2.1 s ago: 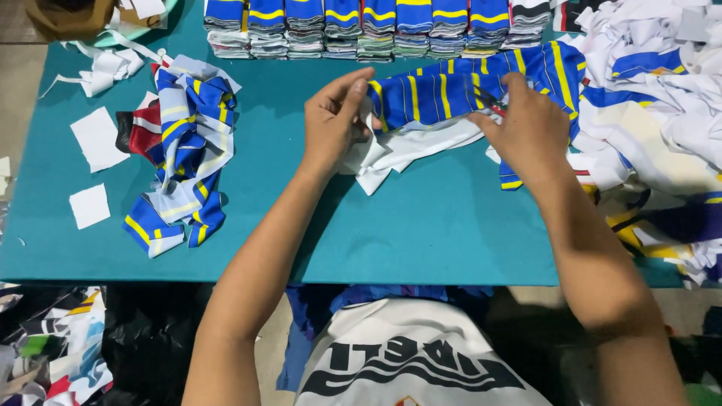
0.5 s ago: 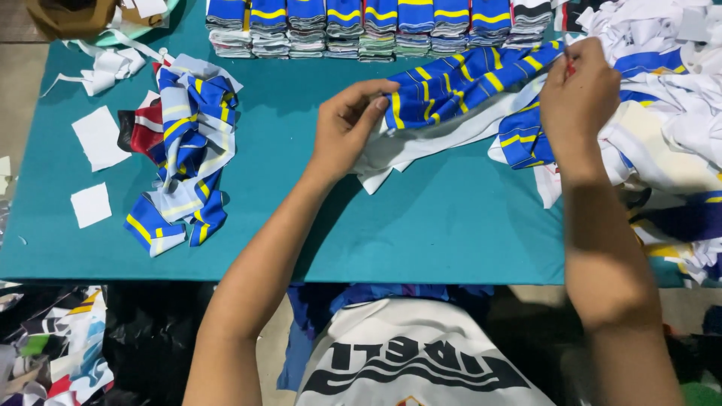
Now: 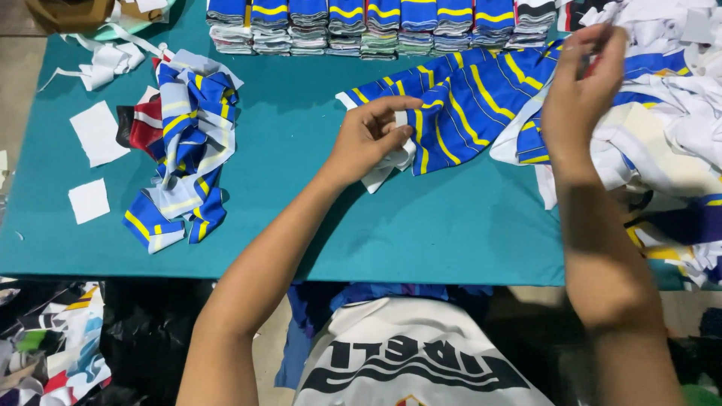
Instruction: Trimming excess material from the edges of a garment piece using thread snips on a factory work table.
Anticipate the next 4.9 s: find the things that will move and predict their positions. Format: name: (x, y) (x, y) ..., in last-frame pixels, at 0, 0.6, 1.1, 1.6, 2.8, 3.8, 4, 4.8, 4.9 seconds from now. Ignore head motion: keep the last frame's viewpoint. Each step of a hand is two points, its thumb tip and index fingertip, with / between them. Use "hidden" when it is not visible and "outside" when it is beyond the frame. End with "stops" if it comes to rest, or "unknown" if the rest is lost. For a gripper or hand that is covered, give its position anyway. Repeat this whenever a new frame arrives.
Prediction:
blue fabric piece with yellow stripes: (474, 104) (477, 93) (477, 92) (479, 90) (481, 83) (488, 83) stops
red and dark thread snips: (593, 54) (432, 148) (438, 143) (425, 146) (450, 124) (431, 139) stops
left hand: (412, 127)/(421, 106) (400, 113)/(389, 61) (402, 119)/(383, 59) (406, 122)/(384, 55) (409, 117)/(380, 54) (424, 129)/(398, 60) (424, 129)/(395, 61) (428, 132)/(405, 64) (427, 130)/(404, 64)
right hand: (577, 38)/(579, 39) (433, 126)/(421, 163) (442, 118)/(422, 149) (429, 133)/(413, 158) (462, 108)/(455, 153) (433, 125)/(424, 150) (431, 127)/(423, 148) stops

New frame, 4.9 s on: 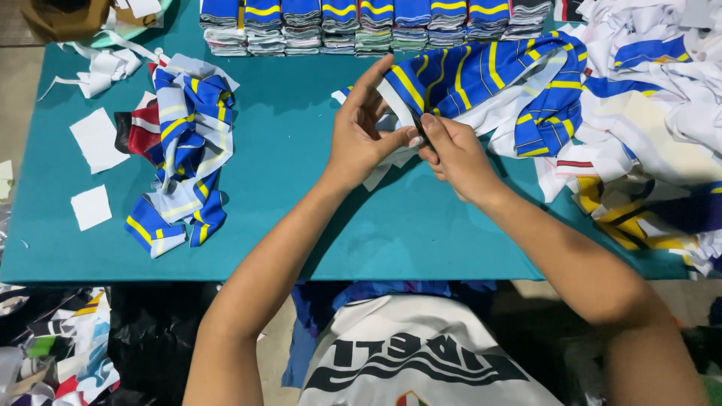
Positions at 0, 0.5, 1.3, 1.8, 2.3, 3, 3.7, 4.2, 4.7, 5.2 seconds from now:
blue fabric piece with yellow stripes: (479, 77) (480, 77) (482, 77) (483, 77) (482, 78) (428, 81) (464, 99) (474, 98) (466, 96) (486, 74)
red and dark thread snips: (422, 130) (425, 132) (427, 133) (431, 136) (431, 134) (512, 86) (541, 73) (507, 87) (493, 88) (467, 103)
left hand: (417, 127)/(391, 60) (423, 132)/(400, 64) (424, 139)/(408, 68) (428, 145)/(412, 73) (427, 150)/(418, 76) (274, 58)/(267, 42) (398, 129)/(415, 118) (403, 134)/(415, 94) (372, 90)/(390, 60) (387, 116)/(397, 91)
right hand: (423, 119)/(414, 140) (425, 117)/(422, 142) (427, 114)/(426, 142) (429, 114)/(429, 143) (431, 112)/(427, 141) (517, 95)/(518, 78) (507, 69)/(521, 58) (471, 100)/(486, 80) (468, 81)/(475, 78) (468, 103)/(464, 96)

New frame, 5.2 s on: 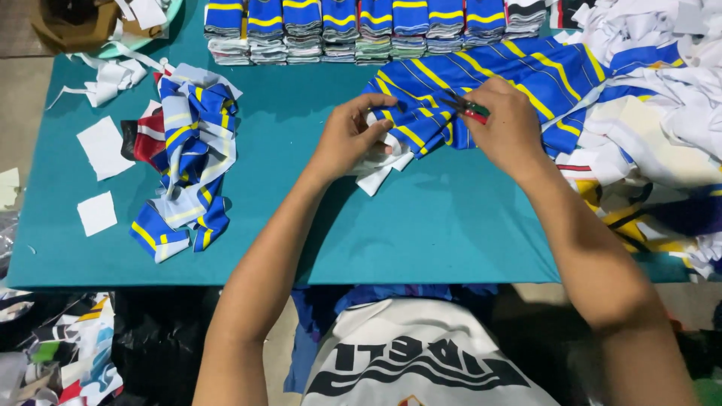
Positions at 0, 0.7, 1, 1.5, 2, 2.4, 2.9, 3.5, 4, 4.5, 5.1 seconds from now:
blue fabric piece with yellow stripes: (485, 81) (495, 90) (498, 91) (506, 92) (502, 92) (498, 92) (501, 89) (496, 92) (497, 92) stops
red and dark thread snips: (467, 109) (437, 136) (420, 142) (424, 125) (425, 130) (425, 127) (430, 132) (426, 138) stops
left hand: (388, 123)/(397, 99) (398, 129)/(392, 75) (405, 127)/(390, 69) (418, 114)/(413, 61) (407, 112)/(401, 72) (392, 98)/(393, 70) (403, 113)/(407, 78) (400, 106)/(398, 60) (412, 123)/(400, 59) (426, 141)/(416, 68) (428, 142)/(416, 67)
right hand: (468, 110)/(464, 102) (440, 111)/(442, 157) (423, 124)/(416, 160) (426, 104)/(422, 139) (432, 113)/(423, 150) (434, 117)/(424, 147) (437, 114)/(421, 145) (434, 119)/(419, 155) (433, 119)/(419, 155) (429, 119)/(436, 152) (428, 119)/(431, 152)

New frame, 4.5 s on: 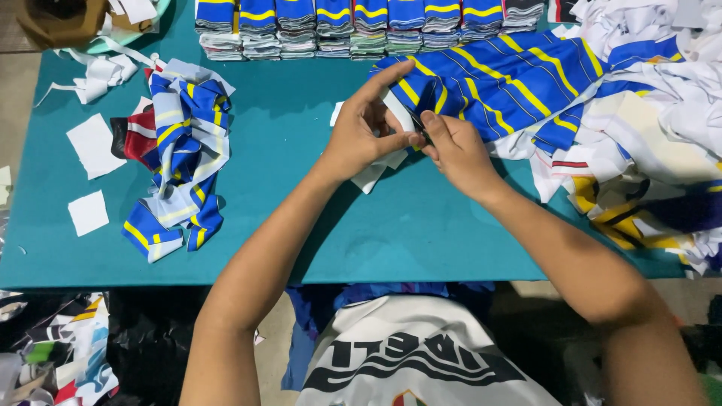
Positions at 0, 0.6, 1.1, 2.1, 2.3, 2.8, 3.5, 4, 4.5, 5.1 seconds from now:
blue fabric piece with yellow stripes: (496, 83) (497, 84) (499, 83) (497, 84) (497, 84) (497, 83) (444, 86) (445, 83) (433, 84) (401, 70)
red and dark thread snips: (421, 130) (419, 129) (422, 129) (425, 133) (424, 133) (423, 125) (592, 53) (485, 92) (508, 75) (553, 60)
left hand: (421, 137)/(412, 64) (423, 139)/(411, 62) (424, 144)/(416, 68) (428, 159)/(426, 75) (427, 159)/(425, 76) (421, 147)/(414, 62) (341, 61)/(327, 23) (358, 72)/(369, 52) (342, 68)/(358, 51) (226, 62)/(224, 54)
right hand: (425, 115)/(432, 148) (423, 115)/(427, 148) (427, 115)/(428, 145) (426, 113)/(431, 144) (426, 114)/(430, 147) (429, 112)/(425, 143) (592, 38)/(586, 60) (472, 102)/(484, 81) (489, 67)/(487, 57) (558, 80)/(548, 49)

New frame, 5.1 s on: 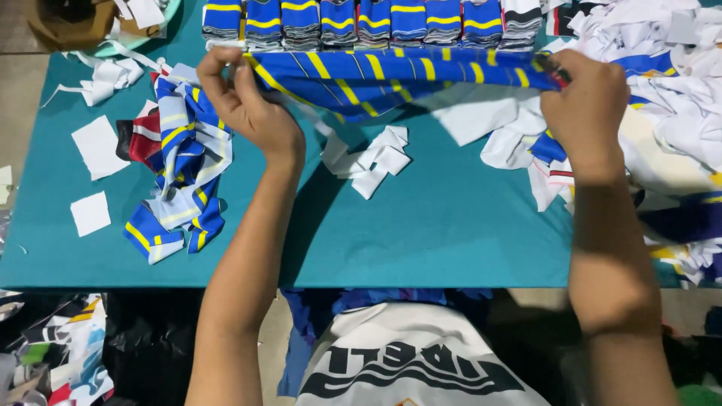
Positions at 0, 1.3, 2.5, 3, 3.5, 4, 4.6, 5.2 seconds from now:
blue fabric piece with yellow stripes: (406, 79) (489, 108) (480, 106) (487, 106) stops
red and dark thread snips: (554, 72) (623, 47) (416, 151) (414, 142) stops
left hand: (236, 68)/(234, 61) (399, 128)/(413, 88) (395, 128)/(402, 70) (409, 131)/(410, 69) (410, 129)/(414, 70) (416, 137)/(418, 72) (415, 148)/(426, 80) (413, 149)/(418, 71)
right hand: (559, 92)/(549, 61) (584, 81)/(606, 39) (421, 136)/(402, 161) (421, 133)/(410, 155) (422, 131)/(413, 151) (419, 133)/(419, 155) stops

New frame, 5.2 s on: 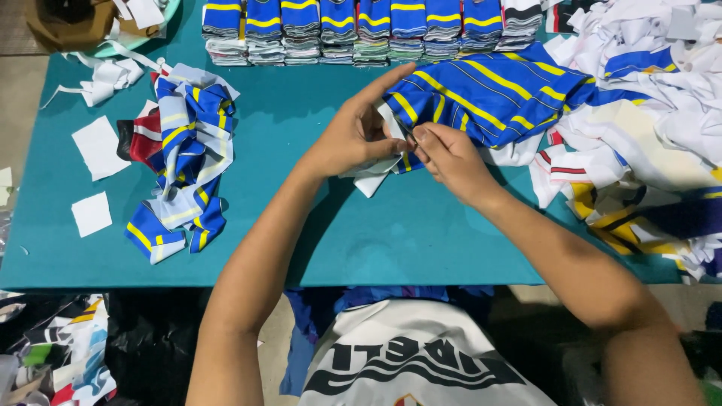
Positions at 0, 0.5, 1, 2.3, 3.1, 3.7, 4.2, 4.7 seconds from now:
blue fabric piece with yellow stripes: (483, 104) (423, 63) (422, 73) (436, 87) (479, 96) (477, 100) (485, 103) (487, 102)
red and dark thread snips: (410, 138) (477, 98) (470, 92) (558, 86) (603, 70) (458, 120) (445, 123) (466, 114)
left hand: (411, 146)/(415, 67) (341, 81)/(323, 29) (318, 58)/(324, 38) (340, 69)/(355, 53) (396, 130)/(407, 76) (403, 132)/(406, 102) (399, 121)/(401, 85) (410, 129)/(410, 76)
right hand: (417, 131)/(417, 154) (460, 99)/(470, 91) (461, 94)/(467, 81) (546, 74)/(533, 73) (594, 73)/(620, 19) (434, 122)/(454, 111) (431, 113)/(430, 112) (452, 94)/(447, 96)

